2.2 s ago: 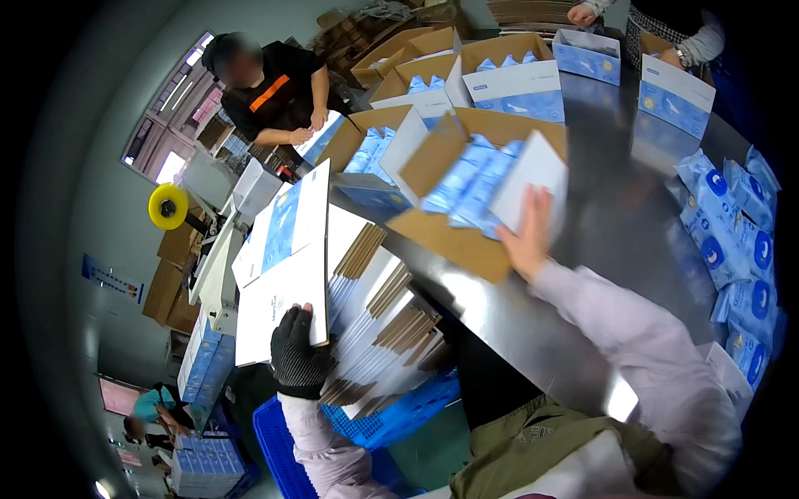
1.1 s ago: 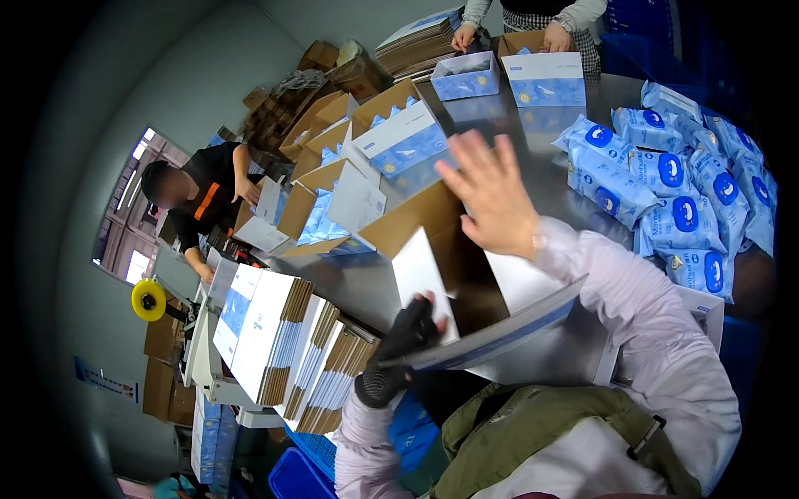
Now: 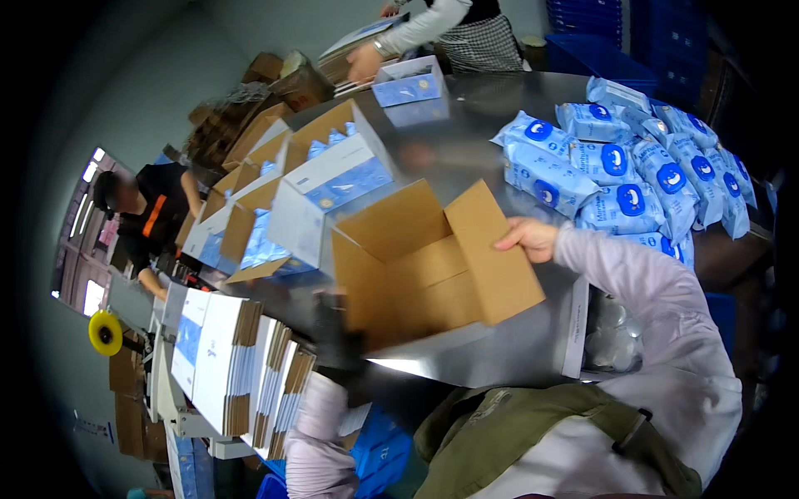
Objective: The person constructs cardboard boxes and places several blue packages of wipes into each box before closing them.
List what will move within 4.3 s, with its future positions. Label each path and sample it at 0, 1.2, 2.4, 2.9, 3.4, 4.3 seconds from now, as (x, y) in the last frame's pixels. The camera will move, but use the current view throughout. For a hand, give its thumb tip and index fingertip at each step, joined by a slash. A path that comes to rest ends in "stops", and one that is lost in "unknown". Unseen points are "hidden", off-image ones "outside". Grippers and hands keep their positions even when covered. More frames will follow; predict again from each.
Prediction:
white and blue cardboard box: (431, 268) (411, 251) (342, 259) (342, 259) (342, 259) (418, 276)
blue pack of wipes: (549, 185) (389, 298) (342, 293) stops
blue pack of wipes: (621, 208) (621, 208) (509, 274) (505, 265) (334, 263) (459, 306)
blue pack of wipes: hidden (578, 169) (508, 207) (507, 218) (341, 224) (433, 243)
left hand: (362, 327)/(348, 299) (327, 263)/(319, 259) (472, 286)/(483, 253) (523, 263)/(493, 256) (348, 246)/(338, 251) (421, 328)/(436, 309)
right hand: (488, 250)/(475, 248) (408, 315)/(384, 269) (519, 210)/(504, 197) (522, 221)/(505, 195) (357, 206)/(356, 186) (613, 326)/(610, 311)

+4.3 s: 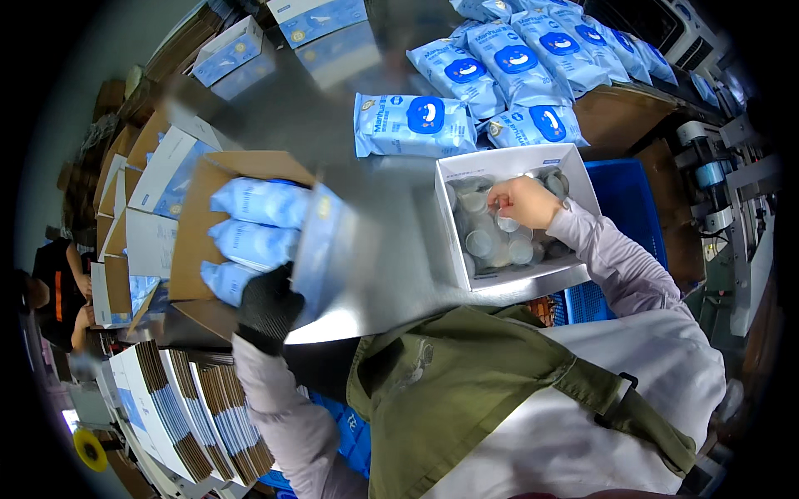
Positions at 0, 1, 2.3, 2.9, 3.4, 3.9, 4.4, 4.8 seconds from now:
white and blue cardboard box: (256, 243) (302, 260) (108, 311) stops
white and blue cardboard box: (144, 412) (144, 412) (147, 410) (67, 367) (126, 308) (183, 121) (340, 119) (178, 107)
white and blue cardboard box: hidden hidden hidden (184, 407) (264, 424) (227, 390) (165, 437) (161, 438)
small clear plastic packet: (503, 217) (435, 145) hidden hidden hidden hidden hidden hidden
left hand: (287, 295)/(295, 269) (371, 352)/(360, 316) (172, 415)/(161, 412) (126, 484)/(121, 485) (203, 459)/(193, 460) (281, 445)/(261, 444) (199, 460)/(195, 450) (139, 336)/(80, 404)
right hand: (504, 220)/(495, 204) (440, 147)/(429, 139) (232, 247)/(208, 234) (219, 370)/(211, 318) (210, 254)/(194, 262) (270, 56)/(253, 70) (456, 64)/(430, 60) (358, 76)/(347, 41)

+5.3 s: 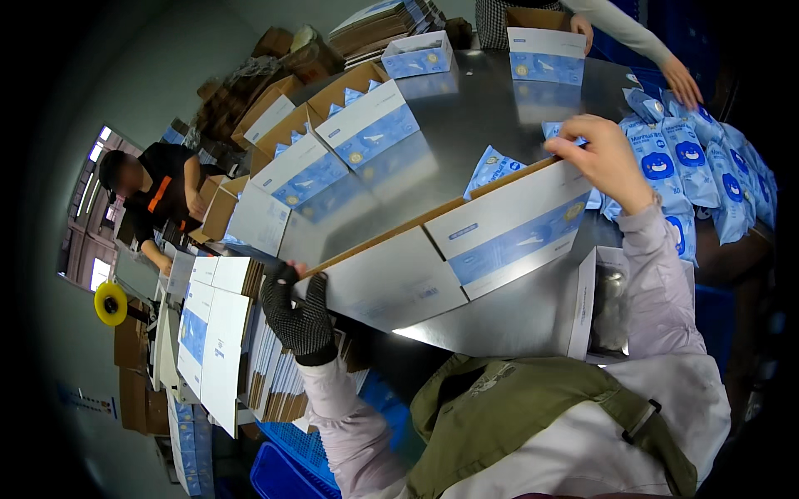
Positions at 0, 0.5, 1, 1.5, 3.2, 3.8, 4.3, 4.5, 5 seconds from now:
white and blue cardboard box: (449, 243) (438, 246) (416, 258) (395, 302) (379, 337) (365, 253) (403, 247) (406, 258) (353, 236)
blue pack of wipes: (493, 172) (493, 172) (493, 172) (493, 172) (408, 220) (452, 124) (418, 257) (404, 297) (351, 273)
blue pack of wipes: hidden (437, 200) (437, 200) (437, 200) (437, 200) (437, 200) (437, 200) (437, 200) (483, 192)
left hand: (317, 276)/(287, 257) (291, 266)/(280, 261) (262, 296)/(265, 293) (359, 281)/(298, 259) (334, 381)/(314, 366) (324, 283)/(313, 269) (339, 243)/(330, 237) (341, 232)/(331, 223) (457, 277)/(436, 245)
right hand: (545, 158)/(560, 153) (554, 162)/(548, 152) (525, 174)/(513, 161) (496, 347)/(480, 344) (387, 209)/(400, 186) (455, 125)/(461, 92) (423, 242)/(380, 226) (401, 285)/(389, 273) (469, 235)/(467, 201)

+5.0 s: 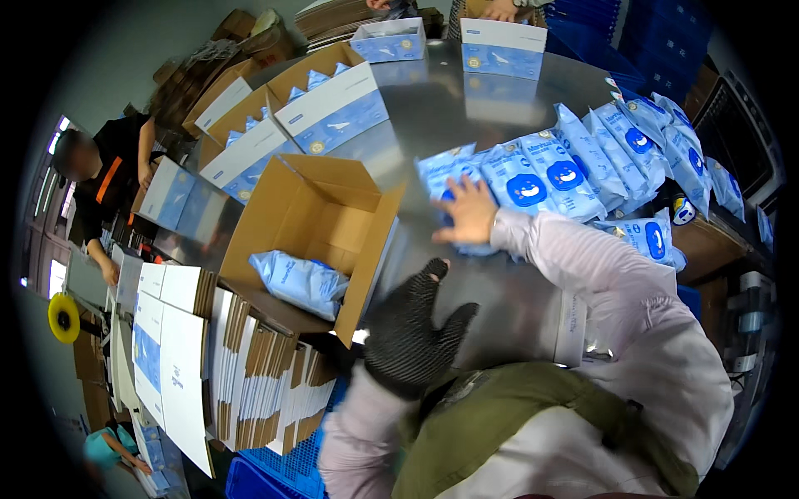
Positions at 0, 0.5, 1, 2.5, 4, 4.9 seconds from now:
white and blue cardboard box: (312, 243) (312, 243) (312, 243) (387, 265) (452, 280) (207, 203)
white and blue cardboard box: (169, 368) (169, 368) (169, 368) (169, 368) (169, 368) (151, 383)
blue pack of wipes: (459, 193) (448, 287) (496, 224) (464, 304) (464, 304) hidden
blue pack of wipes: (518, 181) (512, 191) (557, 129) (425, 232) (425, 232) hidden
small clear plastic packet: hidden hidden hidden (598, 303) (626, 299) hidden
left hand: (449, 299)/(422, 261) (453, 312)/(411, 275) (497, 294)/(406, 248) (428, 344)/(428, 320) (495, 404)/(491, 370) (184, 392)/(167, 381)
right hand: (442, 240)/(437, 202) (505, 214)/(499, 165) (545, 248)/(543, 163) (596, 311)/(596, 277) (620, 286)/(623, 281) (286, 262)/(272, 233)

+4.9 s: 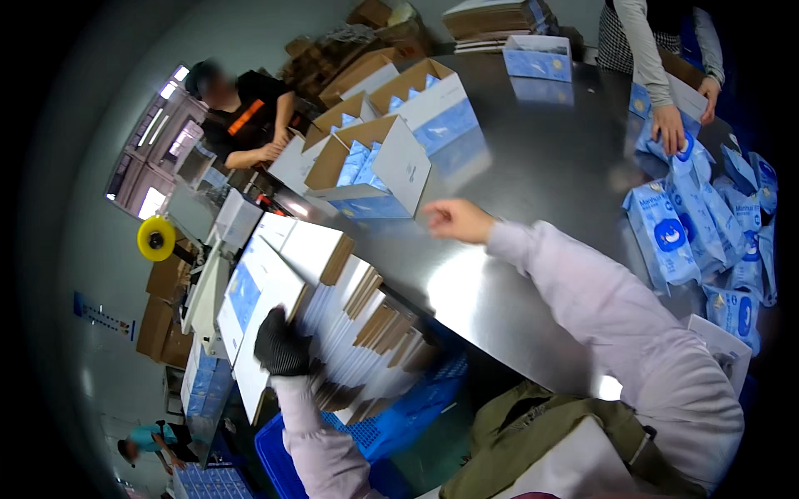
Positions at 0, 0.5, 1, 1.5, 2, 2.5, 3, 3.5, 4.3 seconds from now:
white and blue cardboard box: (260, 306) (528, 277) (550, 272) (543, 280) (554, 268) (532, 269) (536, 258) (536, 271) (508, 257)
blue pack of wipes: (662, 235) (662, 235) (662, 235) (662, 235) (662, 235) (662, 235) (626, 255) (567, 181) (482, 301)
left hand: (291, 324)/(277, 310) (365, 295)/(366, 275) (472, 329)/(482, 288) (457, 268)/(429, 234) (517, 341)/(519, 310) (442, 271)/(439, 245) (453, 264)/(451, 245) (460, 257)/(453, 245) (428, 228)/(424, 215)
right hand: (438, 241)/(429, 210) (611, 123)/(616, 111) (537, 213)/(531, 156) (559, 290)/(560, 228) (653, 269)/(632, 248) (601, 281)/(606, 269) (618, 276)/(621, 221) (614, 232)/(588, 203) (614, 204)/(610, 180)

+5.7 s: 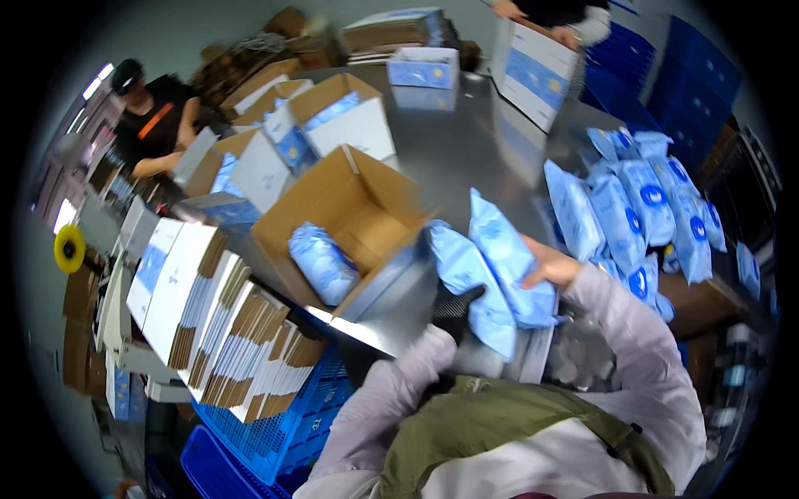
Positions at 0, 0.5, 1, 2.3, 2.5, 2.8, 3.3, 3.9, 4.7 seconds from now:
white and blue cardboard box: (343, 235) (343, 235) (343, 235) (427, 294) (446, 296) (438, 294) (440, 297) (437, 294) (433, 294)
blue pack of wipes: (474, 287) (322, 170) (352, 222) (436, 294) stops
blue pack of wipes: (512, 259) (383, 132) (387, 208) (481, 305) stops
small clear plastic packet: hidden hidden hidden hidden (560, 335) (554, 352) (605, 332) (518, 275) (486, 270)
left hand: (486, 286)/(476, 269) (355, 203)/(332, 192) (349, 200)/(335, 199) (426, 268)/(422, 245) (404, 313)/(414, 282) (386, 340)/(394, 312) (391, 355)/(395, 330) (440, 396)/(446, 368) (436, 387)/(443, 358)
right hand: (534, 286)/(513, 235) (419, 171)/(423, 128) (371, 185)/(374, 178) (553, 347)/(559, 327) (560, 350)/(564, 338) (554, 368)/(560, 348) (612, 344)/(608, 324) (532, 281)/(518, 260) (521, 273)/(504, 261)

